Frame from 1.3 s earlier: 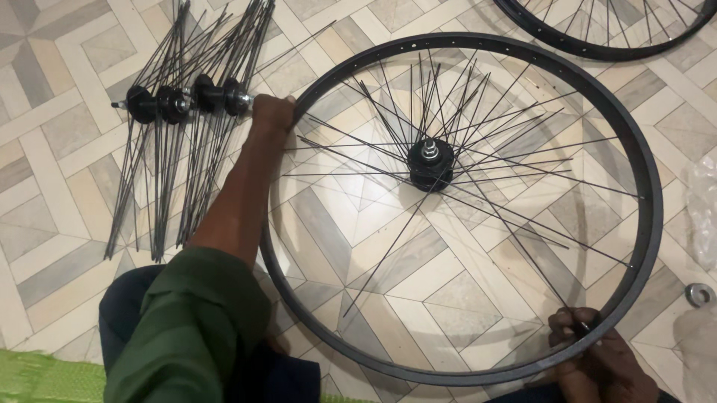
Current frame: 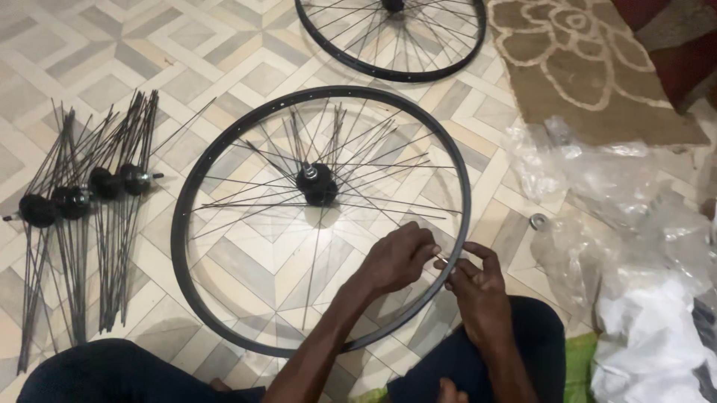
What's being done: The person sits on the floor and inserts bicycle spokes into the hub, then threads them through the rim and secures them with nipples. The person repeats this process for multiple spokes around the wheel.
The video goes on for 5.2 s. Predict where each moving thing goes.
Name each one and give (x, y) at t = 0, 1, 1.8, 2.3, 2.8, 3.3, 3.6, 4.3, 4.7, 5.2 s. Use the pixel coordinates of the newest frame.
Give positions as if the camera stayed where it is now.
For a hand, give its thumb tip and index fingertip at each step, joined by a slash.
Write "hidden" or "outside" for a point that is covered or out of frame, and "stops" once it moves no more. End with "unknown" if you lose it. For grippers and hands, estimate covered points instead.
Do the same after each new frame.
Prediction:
partly laced black bicycle wheel: (320, 213) (335, 220) (349, 224) (354, 222) (355, 222) (356, 224) (357, 223) (339, 231) (320, 228) (320, 222)
left hand: (437, 246)/(430, 248) (450, 247)/(439, 247) (197, 148)/(178, 151) (217, 142)/(220, 147) (215, 144)/(215, 147) (228, 135)/(228, 138) (253, 124)/(251, 128) (257, 141)/(240, 121) (426, 236)/(421, 230) (439, 252)/(432, 256)
right hand: (454, 269)/(459, 251) (468, 262)/(457, 248) (479, 283)/(471, 270) (494, 279)/(471, 272) (497, 282)/(472, 277) (489, 282)/(469, 279) (489, 288)/(470, 284) (489, 292)/(467, 285) (463, 282)/(446, 267) (463, 272)/(469, 258)

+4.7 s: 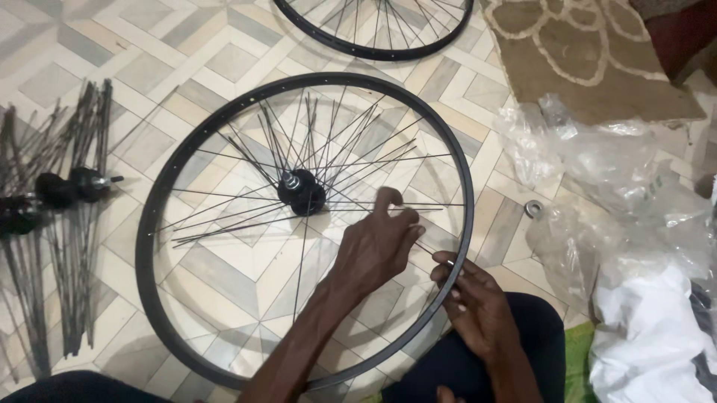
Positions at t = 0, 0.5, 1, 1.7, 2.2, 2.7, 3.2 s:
left hand: (419, 231)/(414, 224) (433, 245)/(426, 249) (442, 252)/(452, 246) (439, 247)/(447, 241) (440, 244)/(448, 218) (438, 257)/(443, 201) (434, 248)/(445, 210)
right hand: (458, 274)/(440, 258) (458, 265)/(464, 250) (462, 270)/(460, 263) (463, 264)/(460, 261) (454, 271)/(458, 256) stops

